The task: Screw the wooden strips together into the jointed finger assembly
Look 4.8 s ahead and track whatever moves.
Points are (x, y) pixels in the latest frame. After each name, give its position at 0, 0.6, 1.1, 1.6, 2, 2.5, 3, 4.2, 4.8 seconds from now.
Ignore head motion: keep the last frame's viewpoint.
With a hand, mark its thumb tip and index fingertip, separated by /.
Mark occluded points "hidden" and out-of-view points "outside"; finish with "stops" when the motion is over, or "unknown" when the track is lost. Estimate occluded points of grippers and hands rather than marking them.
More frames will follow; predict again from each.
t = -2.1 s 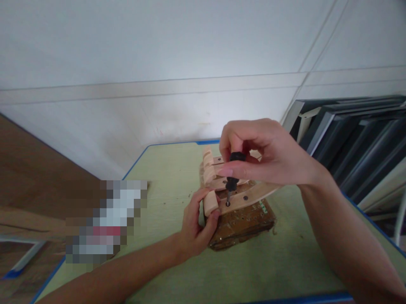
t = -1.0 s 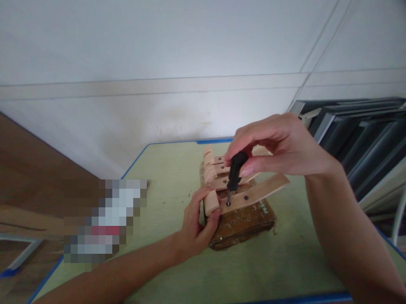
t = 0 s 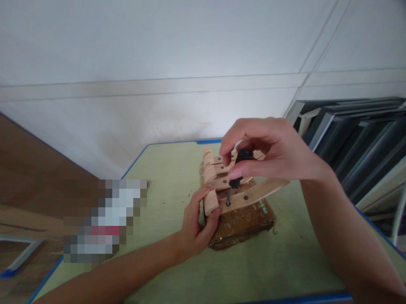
right hand: (229, 177)/(229, 166) (243, 169)/(227, 164) (229, 167)/(238, 164) (218, 173)/(260, 159) (240, 172)/(227, 172) (234, 173)/(236, 164) (222, 160)/(258, 164) (227, 181)/(243, 170) (224, 162)/(239, 162)

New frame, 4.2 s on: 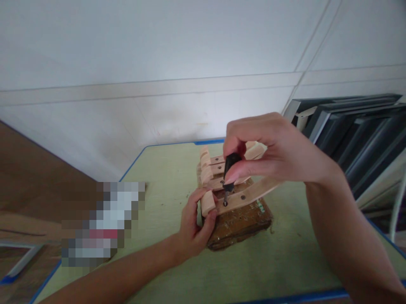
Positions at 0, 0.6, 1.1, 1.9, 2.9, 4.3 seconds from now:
black-handled screwdriver: (229, 177) (232, 174) (232, 176) (231, 178) (237, 179) (236, 179)
right hand: (220, 181)/(237, 169) (218, 163)/(233, 162) (243, 167)/(221, 163) (214, 165)/(245, 164) (219, 164)/(264, 159) (218, 165)/(262, 161)

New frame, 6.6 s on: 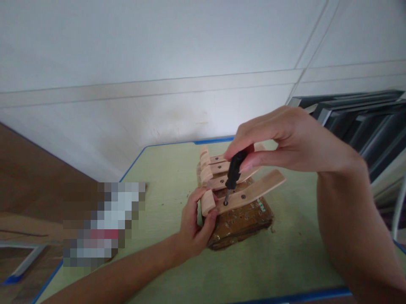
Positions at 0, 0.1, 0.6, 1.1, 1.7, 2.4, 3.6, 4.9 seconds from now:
right hand: (237, 168)/(228, 164) (235, 172)/(236, 167) (218, 164)/(249, 166) (240, 162)/(222, 159) (216, 162)/(253, 156) (244, 158)/(232, 161) (235, 165)/(230, 160) (223, 167)/(230, 166)

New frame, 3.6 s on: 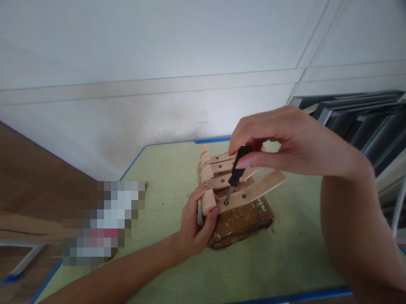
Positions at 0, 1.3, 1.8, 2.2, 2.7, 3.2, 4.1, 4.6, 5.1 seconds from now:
right hand: (237, 165)/(231, 159) (224, 167)/(231, 165) (250, 163)/(231, 167) (235, 168)/(236, 166) (228, 153)/(263, 157) (250, 156)/(232, 158) (231, 152)/(268, 153) (243, 164)/(225, 164) (238, 164)/(237, 162)

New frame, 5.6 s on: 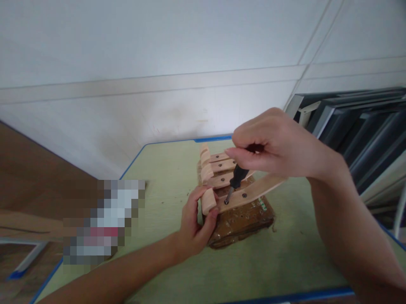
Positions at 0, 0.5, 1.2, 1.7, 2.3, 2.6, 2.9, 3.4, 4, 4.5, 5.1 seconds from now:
black-handled screwdriver: (239, 174) (233, 168) (236, 171) (236, 171) (233, 174) (234, 172) (238, 171) (236, 170) (234, 172) (240, 173) (235, 175)
right hand: (225, 153)/(265, 153) (239, 154)/(225, 152) (234, 157)/(241, 158) (223, 155)/(255, 161) (244, 161)/(228, 161) (233, 162)/(235, 161) (229, 153)/(251, 157) (223, 160)/(234, 156) (239, 161)/(231, 162) (231, 152)/(270, 151) (246, 162)/(230, 165)

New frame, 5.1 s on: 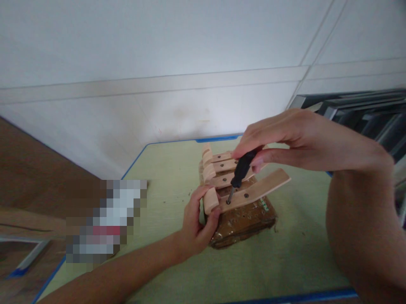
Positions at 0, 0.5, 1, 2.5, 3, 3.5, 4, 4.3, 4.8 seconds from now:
right hand: (252, 161)/(234, 164) (234, 158)/(254, 160) (226, 160)/(237, 159) (228, 149)/(255, 154) (252, 159)/(232, 160) (239, 158)/(249, 162) (226, 160)/(266, 158) (240, 164)/(229, 164) (245, 163)/(231, 163)

